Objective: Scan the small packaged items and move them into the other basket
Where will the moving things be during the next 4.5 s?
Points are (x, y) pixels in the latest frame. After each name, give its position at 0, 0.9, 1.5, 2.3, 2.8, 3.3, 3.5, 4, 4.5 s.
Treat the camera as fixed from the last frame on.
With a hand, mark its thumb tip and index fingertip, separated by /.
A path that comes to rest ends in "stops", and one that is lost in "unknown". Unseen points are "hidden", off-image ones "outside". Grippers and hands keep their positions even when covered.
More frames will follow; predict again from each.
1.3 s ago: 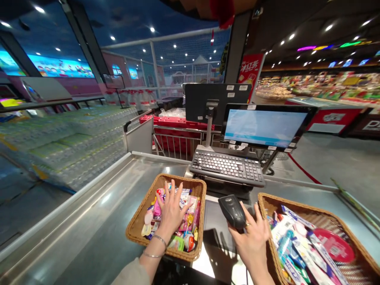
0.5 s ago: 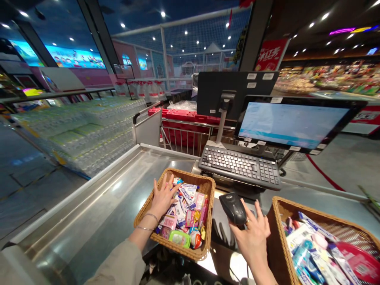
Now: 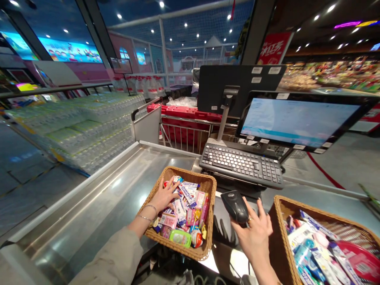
black handheld barcode scanner: (235, 206) (235, 210) (232, 216) (238, 222) (241, 224) (242, 224) (242, 224) (253, 228) (276, 238)
short white and purple candy packet: hidden hidden (184, 196) (216, 190) (222, 190) (223, 188) (223, 189) (231, 190) (249, 197)
left hand: (176, 208)/(179, 198) (175, 203)/(176, 199) (182, 194)/(181, 190) (207, 192)/(205, 190) (212, 190)/(211, 189) (213, 189)/(212, 188) (213, 189)/(212, 187) (221, 190)/(221, 187) (237, 195)/(236, 192)
right hand: (234, 217)/(235, 212) (235, 222)/(236, 217) (231, 229)/(232, 223) (242, 239)/(240, 235) (247, 241)/(244, 237) (249, 242)/(245, 237) (248, 242)/(244, 235) (259, 246)/(255, 237) (282, 259)/(279, 243)

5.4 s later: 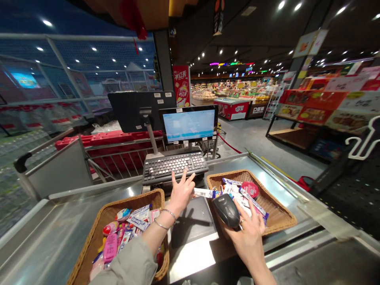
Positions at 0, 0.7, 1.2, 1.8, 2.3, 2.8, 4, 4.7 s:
black handheld barcode scanner: (226, 211) (242, 211) (252, 212) (229, 205) (205, 206) (191, 209) (179, 217) (179, 213)
short white and purple candy packet: (205, 193) (215, 201) hidden hidden hidden hidden hidden hidden
left hand: (192, 190)/(193, 191) (206, 192)/(207, 191) (215, 186)/(224, 177) (199, 198)/(198, 180) (177, 209)/(173, 189) (156, 220)/(153, 200) (133, 240)/(132, 220) (144, 234)/(148, 225)
right hand: (226, 220)/(229, 210) (238, 221)/(243, 212) (248, 221)/(255, 211) (227, 214)/(231, 205) (205, 216)/(205, 210) (193, 220)/(194, 215) (179, 227)/(181, 222) (180, 222)/(182, 219)

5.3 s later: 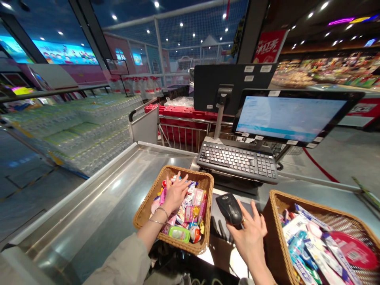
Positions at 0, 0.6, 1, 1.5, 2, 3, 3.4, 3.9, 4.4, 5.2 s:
black handheld barcode scanner: (229, 209) (229, 211) (228, 211) (230, 211) (228, 211) (232, 212) (236, 212) (235, 214) (234, 217) (255, 225)
long white and purple candy packet: hidden (185, 196) (184, 185) (185, 183) (185, 183) (193, 180) (206, 180) (218, 184) (222, 186) (239, 188)
left hand: (187, 188)/(192, 183) (179, 188)/(181, 188) (175, 196)/(177, 183) (175, 196)/(178, 188) (175, 199)/(173, 193) (180, 183)/(179, 181) (193, 184)/(192, 182) (205, 187)/(203, 186) (209, 188)/(207, 187) (223, 190)/(221, 187)
right hand: (229, 220)/(231, 219) (229, 223)/(230, 218) (228, 222)/(229, 219) (229, 222)/(231, 217) (227, 222)/(229, 218) (232, 224)/(233, 223) (236, 225)/(237, 225) (237, 229)/(237, 223) (239, 232)/(237, 222) (259, 240)/(258, 228)

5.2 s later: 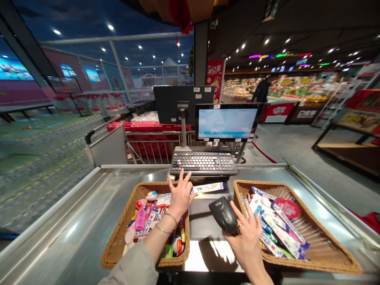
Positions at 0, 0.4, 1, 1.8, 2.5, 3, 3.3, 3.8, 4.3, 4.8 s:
black handheld barcode scanner: (223, 215) (233, 215) (247, 214) (288, 226) (307, 232) (267, 213) (250, 209) (226, 206) (210, 207) (205, 212)
long white and purple candy packet: (210, 188) (217, 188) (227, 188) (247, 199) (248, 208) (248, 208) hidden hidden hidden hidden
left hand: (195, 192)/(193, 190) (202, 190)/(200, 189) (213, 188)/(211, 186) (233, 187)/(235, 187) (243, 189)/(249, 178) (221, 189)/(223, 177) (207, 190)/(210, 178) (187, 200)/(188, 186) (164, 213)/(163, 199) (163, 225)/(164, 210)
right hand: (227, 226)/(225, 215) (236, 227)/(234, 214) (248, 224)/(249, 215) (282, 235)/(295, 223) (302, 241)/(312, 235) (263, 222)/(273, 212) (248, 219)/(252, 210) (225, 216)/(228, 207) (211, 219)/(212, 212) (204, 222)/(205, 214)

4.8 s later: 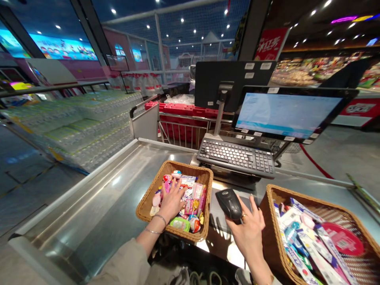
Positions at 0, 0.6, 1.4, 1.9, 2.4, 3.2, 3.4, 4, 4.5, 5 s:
black handheld barcode scanner: (229, 204) (231, 205) (230, 204) (229, 204) (230, 204) (232, 205) (232, 204) (234, 203) (236, 201) (240, 202)
pink rectangular candy pack: hidden hidden hidden (181, 190) (180, 190) (181, 190) (183, 189) (192, 181) (203, 179) (213, 179)
left hand: (185, 201)/(187, 189) (190, 199)/(188, 197) (187, 196)/(187, 196) (174, 181)/(174, 181) (178, 190)/(176, 179) (178, 198)/(177, 186) (179, 197)/(177, 185) (189, 187)/(186, 177) (200, 185)/(196, 175) (208, 185)/(206, 173)
right hand: (228, 214)/(230, 206) (230, 215)/(233, 207) (229, 214)/(231, 208) (229, 215)/(231, 207) (230, 216)/(231, 208) (232, 215)/(233, 208) (232, 215)/(233, 208) (233, 214)/(234, 208) (235, 213)/(236, 209) (240, 214)/(240, 209)

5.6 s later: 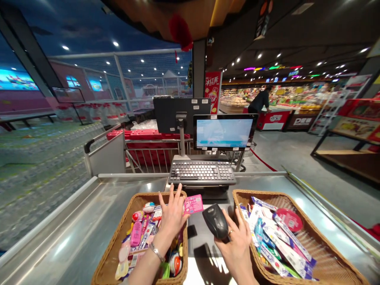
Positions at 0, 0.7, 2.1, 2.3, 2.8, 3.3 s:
black handheld barcode scanner: (216, 222) (218, 223) (260, 231) (272, 236) (305, 251) (268, 228)
pink rectangular candy pack: (193, 204) (198, 204) (230, 208) (238, 212) (264, 222) hidden
left hand: (188, 210)/(185, 199) (193, 210)/(190, 198) (223, 211)/(223, 197) (228, 212)/(231, 199) (250, 212)/(266, 205) (220, 206)/(224, 190)
right hand: (220, 235)/(217, 220) (224, 237)/(220, 221) (256, 241)/(265, 229) (266, 246)/(277, 235) (301, 259)/(308, 253) (265, 238)/(271, 231)

